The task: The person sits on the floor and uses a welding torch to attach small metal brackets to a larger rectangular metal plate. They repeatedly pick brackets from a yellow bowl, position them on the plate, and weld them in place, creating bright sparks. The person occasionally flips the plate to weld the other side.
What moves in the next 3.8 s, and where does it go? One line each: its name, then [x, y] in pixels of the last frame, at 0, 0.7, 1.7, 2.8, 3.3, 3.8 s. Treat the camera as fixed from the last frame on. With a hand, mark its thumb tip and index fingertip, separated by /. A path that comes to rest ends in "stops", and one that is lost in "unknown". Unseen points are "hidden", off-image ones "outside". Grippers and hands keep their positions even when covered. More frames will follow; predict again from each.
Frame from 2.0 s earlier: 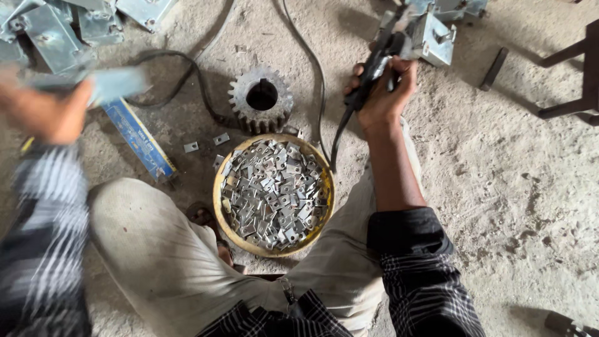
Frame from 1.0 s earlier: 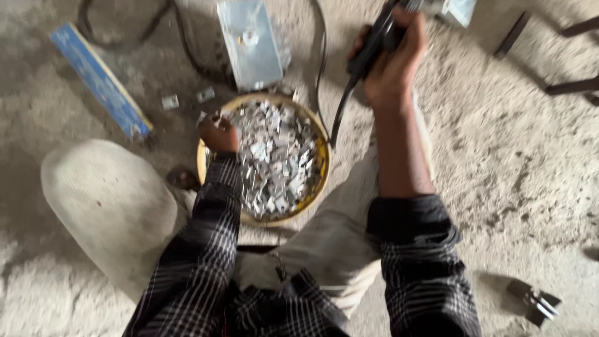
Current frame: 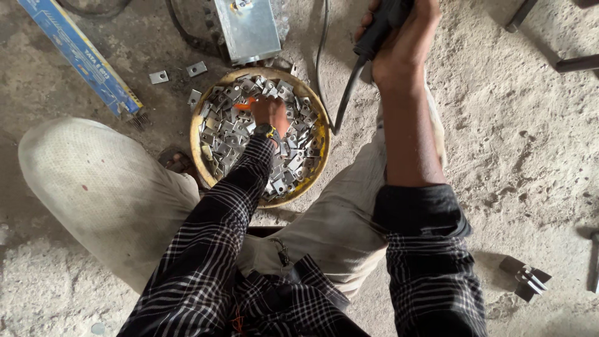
black welding electrode holder: [384, 21] outside [376, 32] [320, 41] [306, 50] [297, 52]
small metal bracket with hole: hidden hidden [175, 5] outside outside outside
left hand: [283, 116]/[276, 107] [282, 120]/[282, 115] outside outside/[222, 3] outside/[217, 2] outside/[218, 5]
right hand: outside outside [359, 33]/[378, 22] [294, 69]/[344, 19] [278, 77]/[327, 29] [273, 79]/[312, 32]

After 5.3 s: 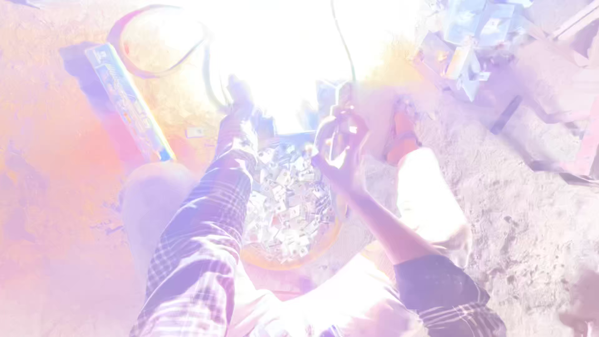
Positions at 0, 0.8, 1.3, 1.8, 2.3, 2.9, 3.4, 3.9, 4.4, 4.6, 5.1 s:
black welding electrode holder: [337, 126] [370, 108] [401, 106] [409, 110] [391, 107] [353, 129] [343, 131] [338, 128] [336, 130] [334, 130] [339, 127]
rectangular galvanized metal plate: [295, 98] [295, 98] [291, 90] [282, 78] [263, 98] [250, 93] [254, 89] [251, 86] stops
small metal bracket with hole: hidden [280, 69] [277, 63] [288, 48] hidden hidden hidden hidden hidden hidden hidden
left hand: [264, 65]/[258, 68] [249, 112]/[254, 123] [273, 105]/[271, 121] [265, 79]/[235, 89] [243, 70]/[225, 45] [220, 53]/[209, 57] [227, 44]/[218, 58] [220, 54]/[221, 51] [221, 48]/[214, 57] stops
right hand: [312, 145]/[350, 115] [341, 126]/[396, 99] [379, 115]/[398, 106] [391, 111]/[400, 111] [371, 118]/[384, 110] [336, 140]/[360, 112] [324, 146]/[354, 113] [321, 145]/[346, 110] [321, 145]/[342, 111] [320, 148]/[343, 113] [322, 148]/[353, 109]

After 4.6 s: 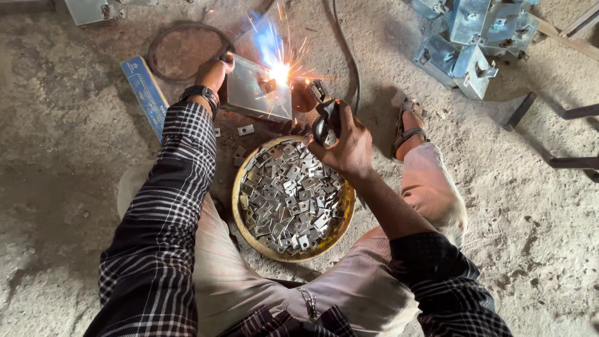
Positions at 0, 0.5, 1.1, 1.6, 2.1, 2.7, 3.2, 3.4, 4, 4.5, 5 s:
black welding electrode holder: [326, 118] [329, 115] [326, 117] [348, 106] [405, 81] [469, 75] [442, 73] [425, 80] [421, 91] [398, 87] [360, 101]
rectangular galvanized metal plate: [258, 88] [258, 88] [258, 88] [258, 90] [280, 88] [308, 94] [302, 95] [295, 92] [296, 98] stops
small metal bracket with hole: hidden hidden hidden hidden hidden [336, 125] [334, 115] [325, 114] [322, 122] stops
left hand: [233, 56]/[228, 66] [231, 55]/[225, 68] [231, 56]/[223, 70] [231, 59]/[225, 69] [266, 58]/[249, 53] [307, 81]/[301, 69] [279, 132]/[275, 136] [277, 131]/[278, 137] [288, 173]/[273, 164] [278, 169]/[272, 167] [265, 80]/[265, 81]
right hand: [313, 136]/[333, 102] [315, 135]/[341, 97] [312, 136]/[332, 100] [335, 118]/[355, 94] [377, 92]/[416, 68] [441, 76]/[492, 60] [422, 74]/[471, 58] [411, 80]/[456, 63] [412, 78]/[440, 68] [377, 95]/[403, 71] [345, 112]/[364, 93]

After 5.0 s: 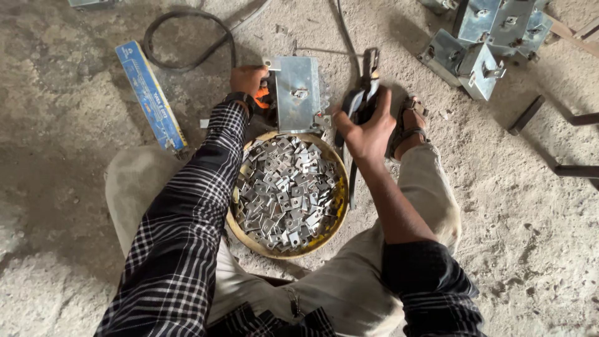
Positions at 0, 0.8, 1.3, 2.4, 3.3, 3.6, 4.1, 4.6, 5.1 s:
black welding electrode holder: [360, 98] [340, 103] [339, 103] [353, 107] [344, 107] [361, 99] [373, 95] [378, 90] [384, 89]
small metal bracket with hole: [272, 64] [278, 64] [278, 64] [277, 65] [276, 63] [277, 63] [276, 62] [274, 62] [265, 54]
left hand: [266, 67]/[265, 69] [272, 67]/[270, 69] [271, 66]/[270, 69] [273, 66]/[271, 73] [273, 63]/[272, 70] [273, 66]/[271, 70] [272, 64]/[270, 69] [262, 81]/[253, 87] [277, 112]/[269, 125]
right hand: [344, 109]/[365, 90] [321, 114]/[349, 89] [319, 114]/[348, 90] [338, 111]/[355, 103] [326, 114]/[349, 99] [340, 105]/[374, 89] [352, 100]/[385, 85] [356, 93]/[390, 78] [362, 92]/[397, 82]

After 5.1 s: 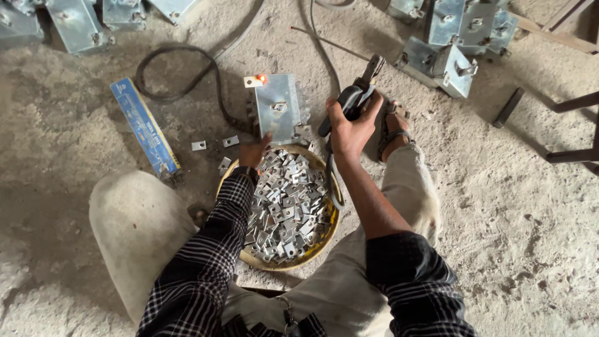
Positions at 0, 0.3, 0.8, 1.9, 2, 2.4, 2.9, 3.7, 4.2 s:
black welding electrode holder: [354, 95] [358, 98] [345, 102] [306, 131] [306, 131] [305, 130] [304, 128] [306, 127] [309, 128]
rectangular galvanized metal plate: [278, 109] [273, 90] [256, 121] [244, 112] [245, 112] [245, 111] [243, 110] [245, 109] hidden
small metal bracket with hole: [303, 131] [283, 134] [231, 142] [222, 133] [223, 134] [224, 133] [224, 131] [224, 130] hidden
small metal bracket with hole: [253, 81] [261, 89] [280, 105] [268, 94] [269, 94] hidden hidden [270, 94] hidden
left hand: [269, 133]/[264, 146] [260, 106]/[243, 95] [245, 94]/[222, 93] [227, 81]/[206, 90] [227, 81]/[206, 90] [227, 81]/[199, 84] stops
right hand: [333, 100]/[365, 88] [338, 100]/[368, 88] [326, 108]/[356, 92] [294, 145]/[313, 113] [294, 146]/[313, 113] [296, 150]/[314, 111] [294, 150]/[311, 111] [294, 142]/[313, 108] [299, 141]/[314, 109]

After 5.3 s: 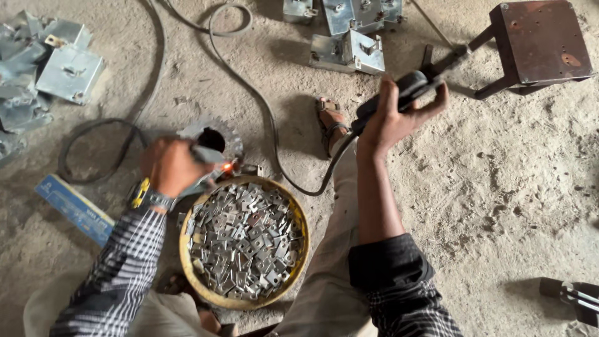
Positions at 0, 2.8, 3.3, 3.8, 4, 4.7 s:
black welding electrode holder: [408, 91] hidden [311, 117] [310, 95] [310, 92] [300, 95]
rectangular galvanized metal plate: [206, 168] outside hidden hidden hidden hidden
rectangular galvanized metal plate: hidden outside outside outside [28, 232] [213, 150]
left hand: [217, 162]/[199, 152] outside outside [80, 334]/outside [55, 232]/outside [245, 160]/[209, 165]

